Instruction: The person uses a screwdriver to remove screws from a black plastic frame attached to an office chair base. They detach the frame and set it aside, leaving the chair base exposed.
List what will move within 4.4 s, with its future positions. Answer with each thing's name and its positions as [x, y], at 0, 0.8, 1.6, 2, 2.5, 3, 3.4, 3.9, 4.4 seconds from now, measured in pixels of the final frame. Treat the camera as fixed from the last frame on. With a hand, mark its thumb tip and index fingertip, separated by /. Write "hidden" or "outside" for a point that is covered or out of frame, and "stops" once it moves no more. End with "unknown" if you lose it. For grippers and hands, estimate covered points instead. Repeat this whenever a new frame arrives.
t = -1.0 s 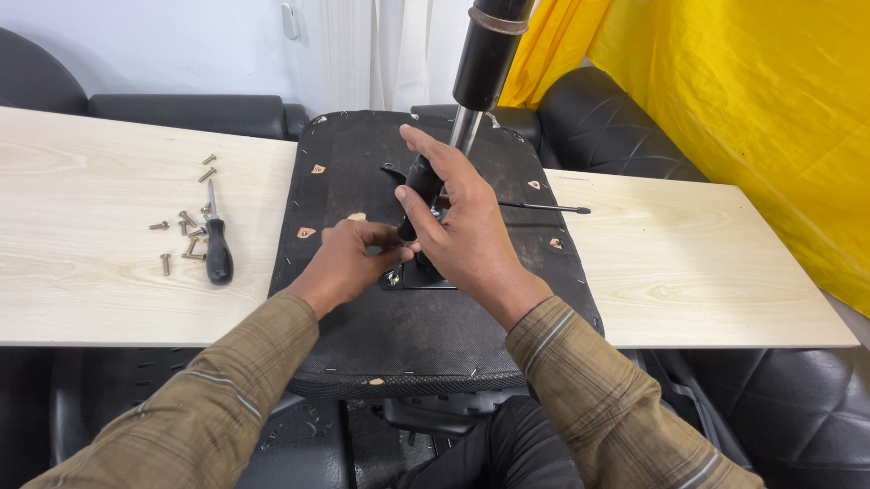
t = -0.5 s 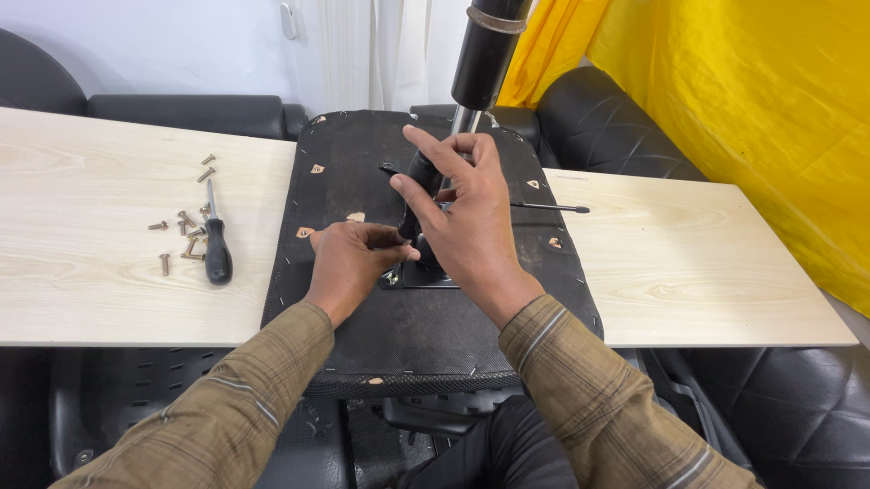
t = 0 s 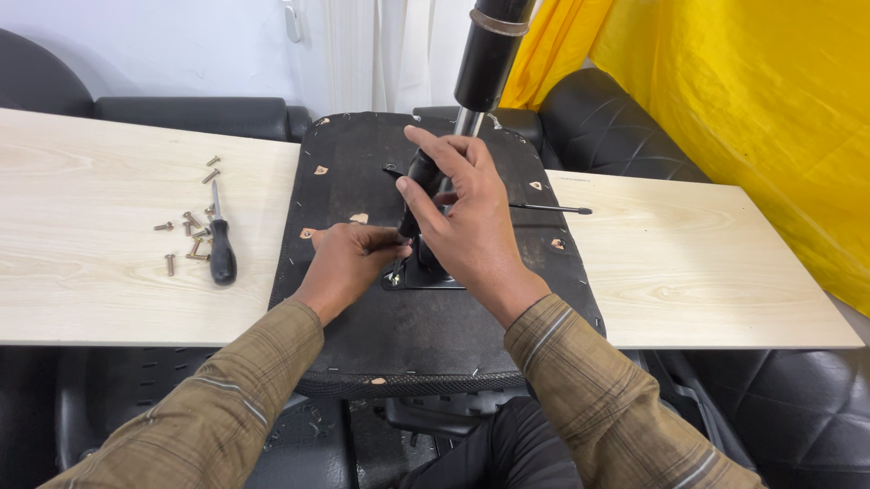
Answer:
slim black-handled screwdriver: [419, 193] [442, 182] [414, 229] [411, 245] [363, 252] stops
large black-handled flathead screwdriver: [220, 239] [220, 239] [220, 239] [234, 224] [228, 219] [229, 214] [248, 211] [415, 255] [594, 246]
metal screw: [394, 278] [384, 250] [183, 253] [190, 252] [201, 250] stops
metal screw: [211, 175] [211, 175] [211, 175] [211, 175] [224, 163] [230, 184] [290, 193] stops
left hand: [408, 249]/[407, 238] [387, 255]/[383, 247] [193, 265]/[177, 261] [261, 258]/[225, 259] [239, 244]/[222, 266] [229, 243]/[246, 262] [251, 245]/[264, 263] [429, 308]/[437, 333] [468, 309]/[458, 281]
right hand: [404, 185]/[411, 126] [426, 181]/[460, 112] [409, 219]/[439, 172] [401, 254]/[428, 236] [370, 315]/[349, 282] [361, 314]/[366, 264] [365, 312]/[371, 258] [399, 287]/[405, 241] [558, 251]/[604, 223]

